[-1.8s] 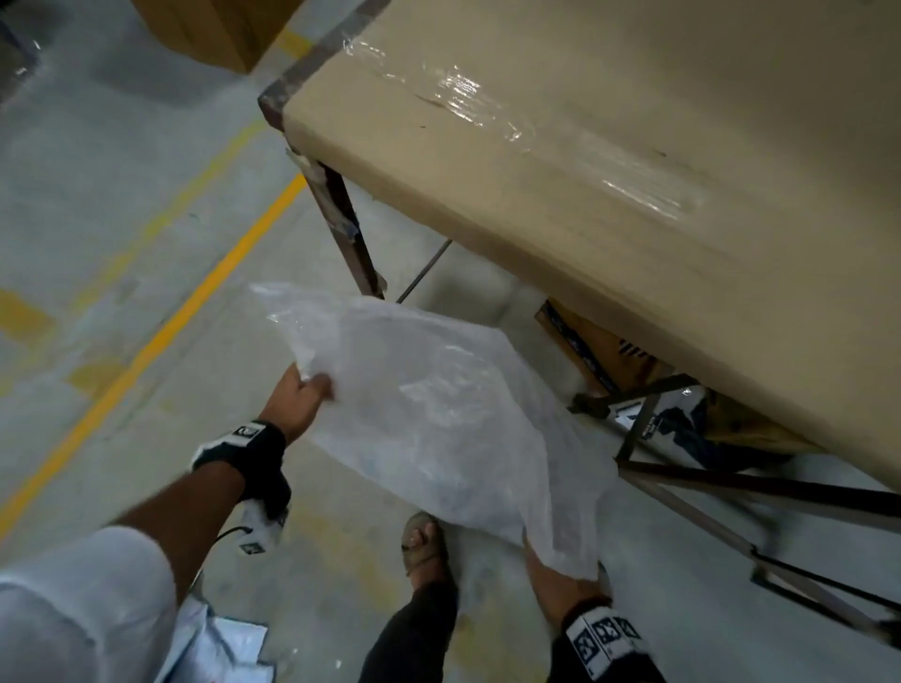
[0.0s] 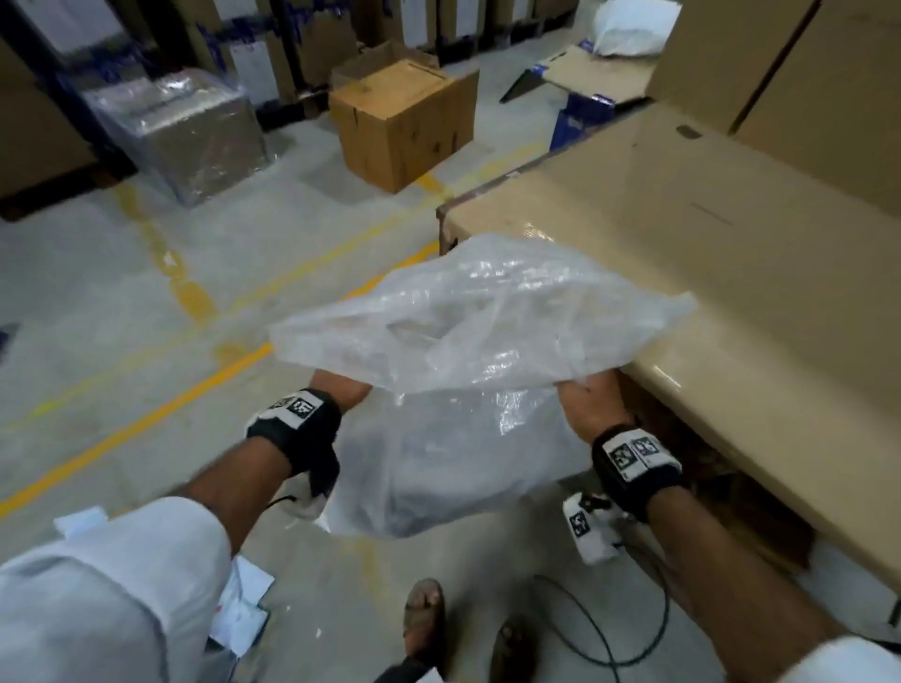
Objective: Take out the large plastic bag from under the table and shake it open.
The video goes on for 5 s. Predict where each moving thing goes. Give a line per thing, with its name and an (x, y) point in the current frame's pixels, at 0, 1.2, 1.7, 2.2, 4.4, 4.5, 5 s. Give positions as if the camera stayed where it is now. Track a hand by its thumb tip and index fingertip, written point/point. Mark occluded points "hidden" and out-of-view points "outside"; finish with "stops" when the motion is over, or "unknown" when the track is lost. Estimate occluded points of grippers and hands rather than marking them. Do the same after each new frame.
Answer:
large translucent white plastic bag: (465, 380) (477, 356) (489, 346) (501, 379) (497, 390) (516, 396) (574, 274)
bunch of small white packages: (443, 472) (449, 484) (446, 505) (469, 502) (466, 501) (468, 510) (506, 480)
left hand: (378, 374)/(368, 360) (428, 379)/(407, 385) (431, 359)/(395, 353) (436, 435)/(396, 431) (390, 424)/(390, 422) (412, 464)/(413, 432) (468, 337)/(446, 310)
right hand: (554, 372)/(558, 373) (533, 398)/(545, 404) (554, 364)/(569, 370) (565, 436)/(581, 454) (579, 446)/(578, 461) (587, 443)/(580, 447) (640, 321)/(636, 349)

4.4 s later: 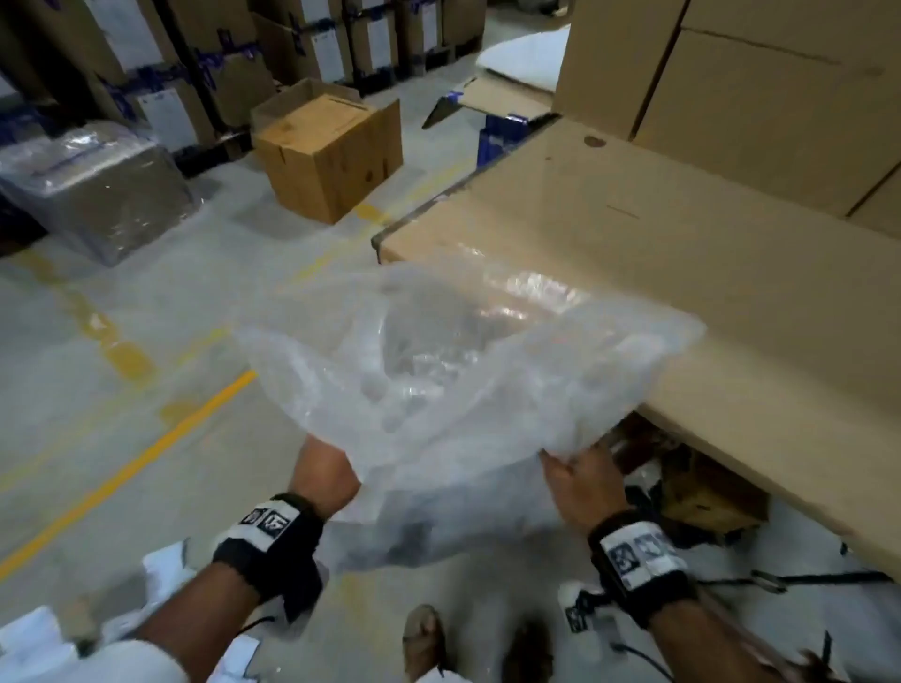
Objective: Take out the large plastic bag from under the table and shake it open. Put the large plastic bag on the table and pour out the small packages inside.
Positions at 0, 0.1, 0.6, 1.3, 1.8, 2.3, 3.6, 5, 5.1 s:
large translucent white plastic bag: (450, 408) (470, 411) (497, 292) (705, 101) (778, 127) (702, 237) (655, 175) outside outside
bunch of small white packages: (436, 524) (440, 532) (464, 498) (603, 365) (665, 316) (659, 310) (646, 208) outside outside
left hand: (350, 460)/(351, 458) (378, 497)/(376, 464) (409, 365)/(385, 341) (489, 241)/(494, 210) (611, 89)/(604, 98) (593, 112)/(566, 138) (570, 226)/(579, 153) outside outside
right hand: (536, 449)/(537, 463) (542, 445)/(538, 450) (558, 330)/(564, 353) outside/(889, 10) (772, 278)/outside (698, 413)/(771, 359) (763, 238)/(766, 238) outside outside

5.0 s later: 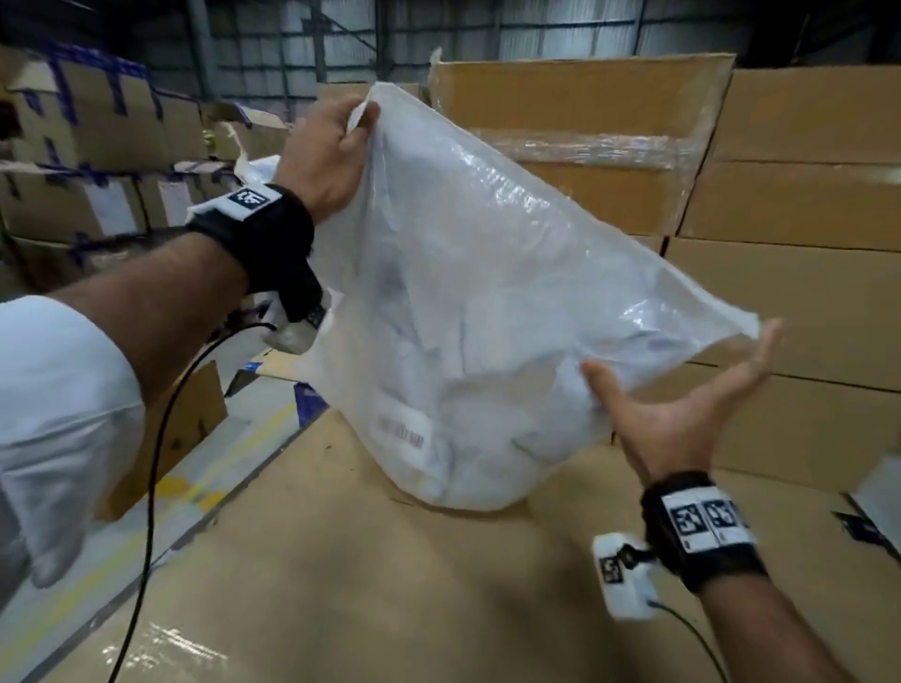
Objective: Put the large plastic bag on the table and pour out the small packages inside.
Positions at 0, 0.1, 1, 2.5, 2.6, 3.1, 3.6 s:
large translucent white plastic bag: (486, 310) (479, 322) (463, 338) (697, 322) (708, 306) (726, 276) (714, 269)
bunch of small white packages: (486, 359) (468, 369) (371, 427) (692, 545) (714, 557) (776, 557) (730, 544)
left hand: (373, 103)/(379, 129) (382, 112)/(383, 146) (337, 266)/(246, 230) (600, 317)/(585, 337) (612, 274)/(592, 299) (571, 249)/(571, 269) (560, 216)/(556, 225)
right hand: (592, 358)/(753, 327) (547, 396)/(628, 361) (602, 269)/(639, 251) (867, 369)/(899, 362) (895, 332)/outside outside outside

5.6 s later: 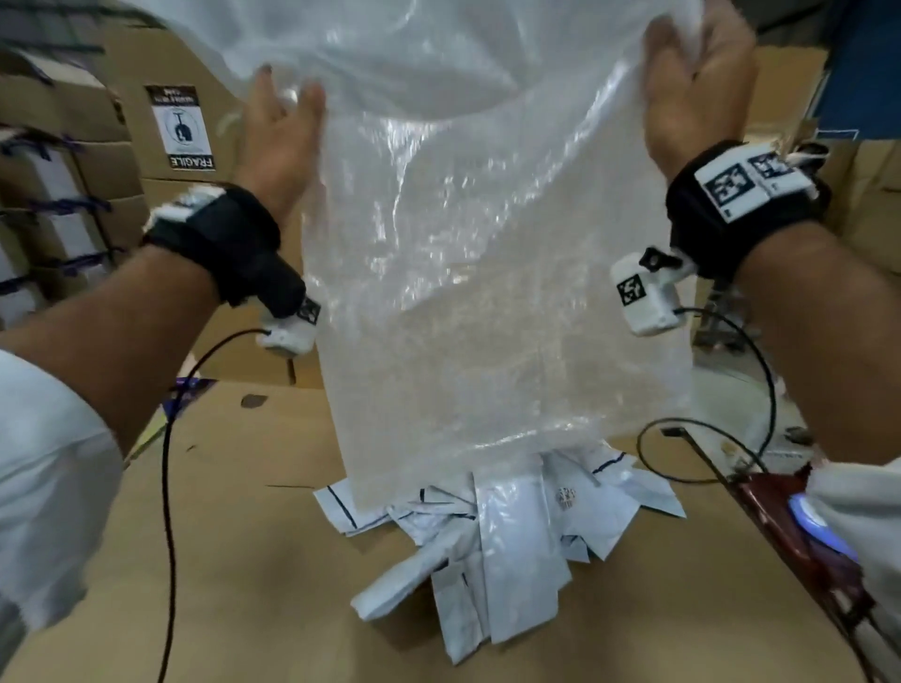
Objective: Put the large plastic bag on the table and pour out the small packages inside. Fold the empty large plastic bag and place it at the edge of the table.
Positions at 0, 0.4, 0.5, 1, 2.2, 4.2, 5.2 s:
large translucent white plastic bag: (493, 225) hidden hidden hidden (292, 525) hidden (365, 576)

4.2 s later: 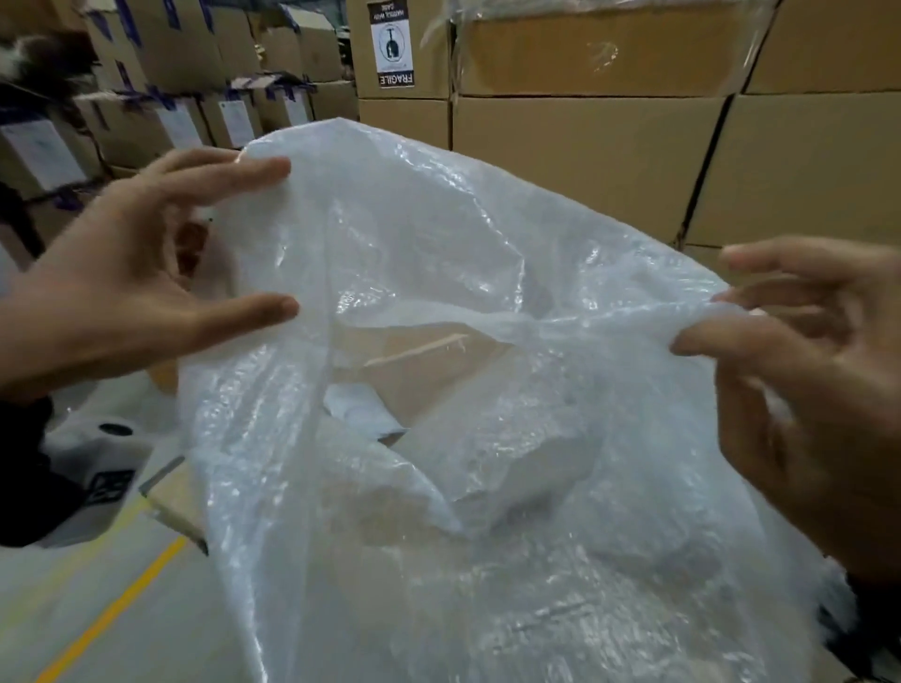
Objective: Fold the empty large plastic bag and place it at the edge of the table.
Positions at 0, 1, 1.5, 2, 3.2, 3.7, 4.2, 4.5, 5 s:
large translucent white plastic bag: hidden (496, 464) (456, 429) (406, 348) (591, 115) (457, 103) (393, 281) (405, 354) (400, 423)

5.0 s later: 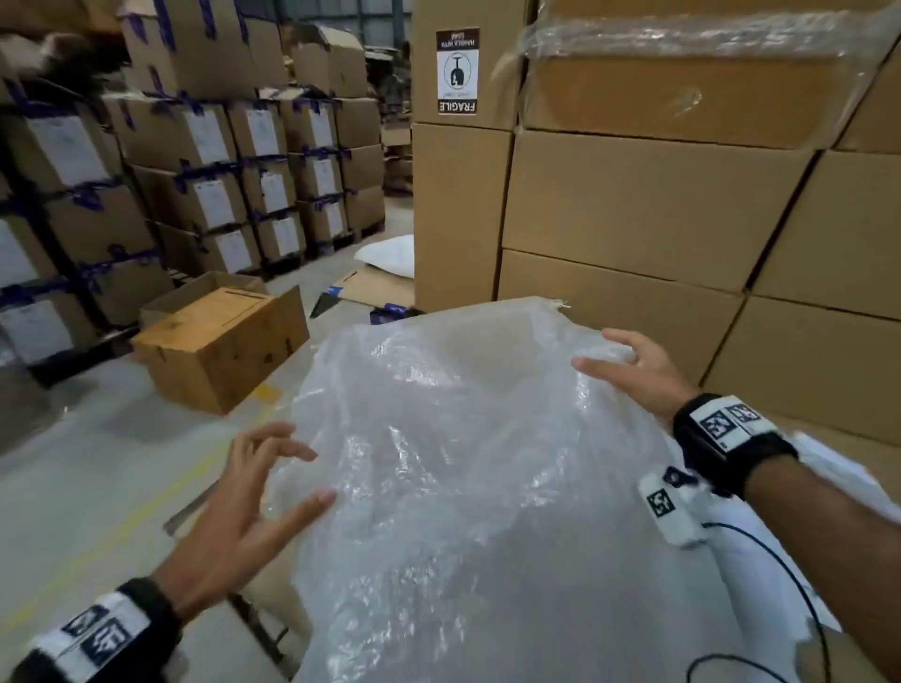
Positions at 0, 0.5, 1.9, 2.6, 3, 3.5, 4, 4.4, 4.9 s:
large translucent white plastic bag: (493, 493) (498, 610) (468, 585) (433, 501) (425, 504) (442, 481) (421, 420) (370, 312) (392, 316)
left hand: (325, 496)/(310, 454) outside (354, 549)/(325, 529) (293, 454)/(290, 476) (273, 413)/(255, 390) (248, 417)/(230, 389) (372, 339)/(364, 318) (304, 275)/(310, 282) (296, 251)/(327, 281)
right hand: (573, 362)/(599, 334) outside/(569, 617) outside/(581, 671) (563, 429)/(602, 425) (593, 412)/(588, 413) (602, 342)/(591, 306) (493, 188)/(505, 175) (408, 431)/(415, 317) (483, 374)/(489, 371)

